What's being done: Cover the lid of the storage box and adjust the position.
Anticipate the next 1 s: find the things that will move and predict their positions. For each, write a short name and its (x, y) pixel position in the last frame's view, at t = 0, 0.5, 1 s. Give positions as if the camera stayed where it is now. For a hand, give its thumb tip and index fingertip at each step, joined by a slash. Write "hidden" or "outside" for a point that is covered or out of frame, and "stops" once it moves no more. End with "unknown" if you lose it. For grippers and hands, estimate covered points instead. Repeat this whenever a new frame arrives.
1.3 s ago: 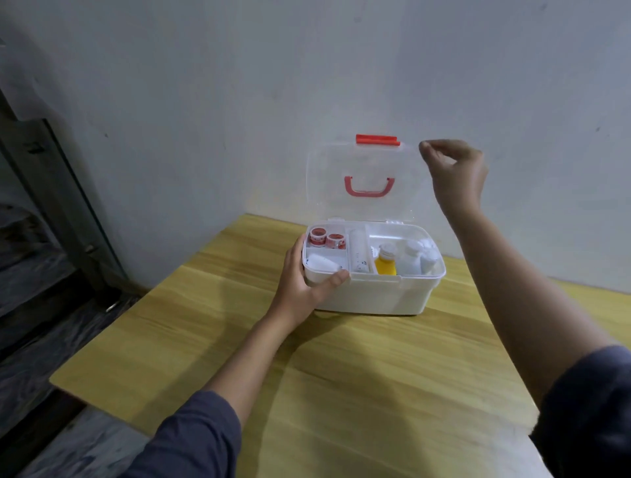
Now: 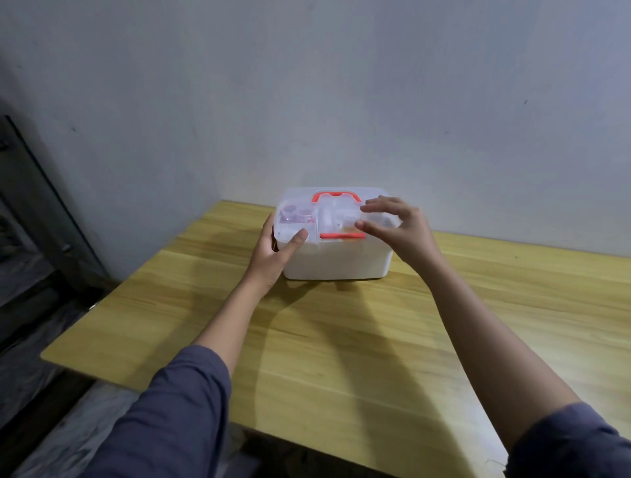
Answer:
left hand: (310, 228)/(289, 209) (308, 231)/(291, 210) (324, 232)/(297, 205)
right hand: (356, 222)/(361, 209) (352, 247)/(358, 209) (365, 251)/(386, 207)

